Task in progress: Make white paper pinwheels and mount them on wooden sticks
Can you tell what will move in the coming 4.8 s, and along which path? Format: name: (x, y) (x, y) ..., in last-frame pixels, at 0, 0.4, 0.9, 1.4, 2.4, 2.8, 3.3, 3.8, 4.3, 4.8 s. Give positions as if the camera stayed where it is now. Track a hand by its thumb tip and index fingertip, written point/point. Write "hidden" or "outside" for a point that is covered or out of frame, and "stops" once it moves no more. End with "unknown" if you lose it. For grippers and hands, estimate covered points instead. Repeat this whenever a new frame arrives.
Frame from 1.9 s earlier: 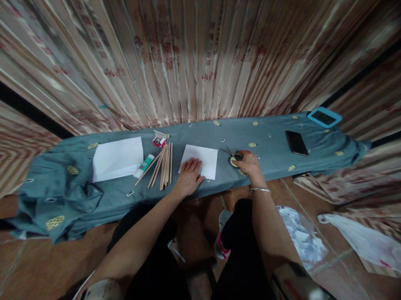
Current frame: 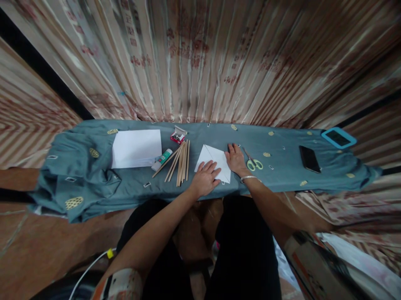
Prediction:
green and white glue stick: (164, 157) (164, 157) (164, 157) (164, 157) (159, 148) (208, 157) (230, 151) (229, 151) (216, 154) (212, 154)
white glue stick cap: (156, 166) (156, 166) (156, 166) (156, 166) (152, 158) (201, 164) (195, 158) (164, 158) stops
left hand: (220, 180)/(221, 170) (220, 181)/(220, 171) (219, 180)/(220, 170) (221, 182)/(221, 167) (158, 157)/(154, 154) (206, 167)/(202, 161) (198, 162)/(195, 155) (167, 161)/(166, 155) (207, 160)/(203, 151) (212, 153)/(210, 149)
right hand: (227, 152)/(229, 145) (227, 152)/(228, 145) (227, 154)/(232, 146) (231, 155)/(230, 148) (228, 147)/(229, 139) (209, 159)/(208, 160) (230, 148)/(229, 152) (227, 152)/(227, 154) (216, 157)/(217, 155) (215, 157)/(211, 157)

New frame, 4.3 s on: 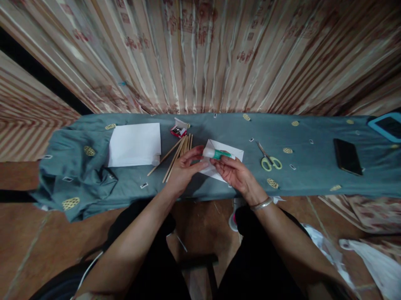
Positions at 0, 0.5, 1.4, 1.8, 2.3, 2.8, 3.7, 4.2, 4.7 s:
green and white glue stick: (219, 155) (214, 156) (214, 160) (213, 161) (209, 160) stops
left hand: (207, 163)/(204, 150) (213, 155)/(212, 149) (212, 155)/(213, 148) (211, 157)/(213, 150) (209, 156)/(207, 150) (206, 152)/(206, 150) (207, 154)/(205, 149) stops
right hand: (220, 159)/(221, 155) (217, 160)/(213, 158) (221, 161)/(212, 162) (220, 164)/(213, 164) (214, 169)/(209, 160) (220, 160)/(211, 166) (214, 175)/(208, 175) (212, 176)/(207, 171) (210, 177)/(208, 170)

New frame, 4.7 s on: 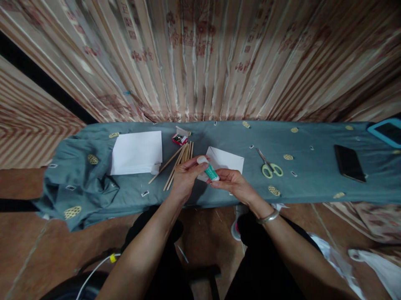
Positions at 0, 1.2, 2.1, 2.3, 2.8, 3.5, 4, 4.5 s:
green and white glue stick: (211, 171) (216, 165) (216, 164) (215, 163) (218, 162) (245, 159) (236, 162) (235, 164)
left hand: (209, 163)/(206, 158) (215, 157)/(215, 153) (214, 154)/(215, 150) (214, 155)/(216, 150) (216, 158)/(217, 149) (223, 186)/(226, 173) (225, 189)/(227, 176) (225, 190)/(227, 177)
right hand: (211, 185)/(209, 178) (225, 174)/(217, 173) (224, 170)/(218, 171) (222, 171)/(216, 168) (225, 167)/(220, 164) (252, 158)/(252, 159) (235, 165)/(238, 160) (233, 168)/(235, 161)

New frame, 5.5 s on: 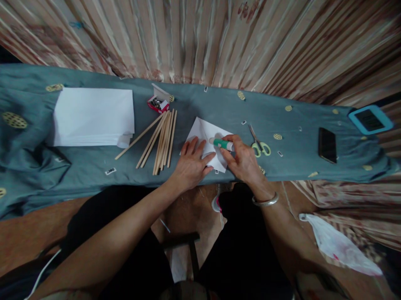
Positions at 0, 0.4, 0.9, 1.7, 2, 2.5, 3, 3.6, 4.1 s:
right hand: (222, 149)/(222, 141) (223, 151)/(221, 143) (222, 152)/(219, 145) (216, 146)/(219, 139) (219, 144)/(222, 138) (215, 147)/(218, 141) (214, 148)/(214, 141) (213, 143)/(215, 137) (218, 145)/(218, 137)

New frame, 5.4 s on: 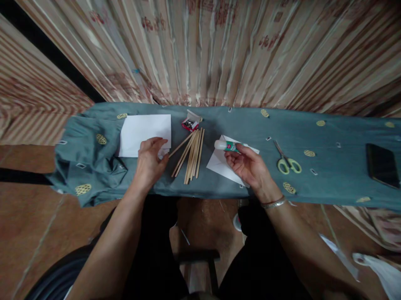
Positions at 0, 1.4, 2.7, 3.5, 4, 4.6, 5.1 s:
green and white glue stick: (228, 146) (197, 154) (171, 149) (179, 145) stops
white glue stick cap: (162, 153) (180, 147) (168, 139) (183, 138) stops
left hand: (168, 154)/(170, 140) (184, 153)/(179, 145) (176, 139)/(166, 143) (187, 142)/(181, 135) (232, 177)/(234, 174) (231, 171)/(233, 170) (231, 173)/(235, 172)
right hand: (235, 146)/(234, 146) (203, 155)/(203, 151) (245, 150)/(242, 146) (260, 158)/(257, 156) (252, 175)/(240, 166) (243, 164)/(244, 166) (238, 163)/(239, 162)

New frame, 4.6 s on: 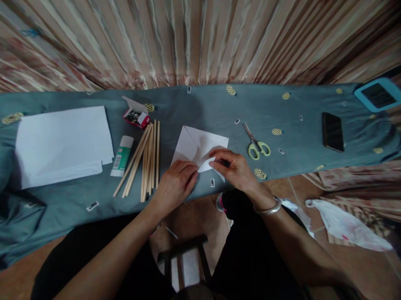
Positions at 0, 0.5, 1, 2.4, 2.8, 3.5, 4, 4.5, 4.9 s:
left hand: (198, 174)/(200, 171) (198, 177)/(203, 173) (199, 177)/(203, 173) (199, 178)/(203, 174) (198, 178)/(202, 174) (197, 177)/(200, 173) (179, 163)/(189, 160) (204, 179)/(204, 172) (204, 177)/(202, 176)
right hand: (210, 163)/(211, 165) (205, 162)/(206, 161) (205, 163)/(205, 162) (205, 165)/(197, 157) (210, 163)/(200, 157) (220, 139)/(218, 132) (219, 145)/(228, 156) (222, 152)/(218, 146) (227, 153)/(221, 151)

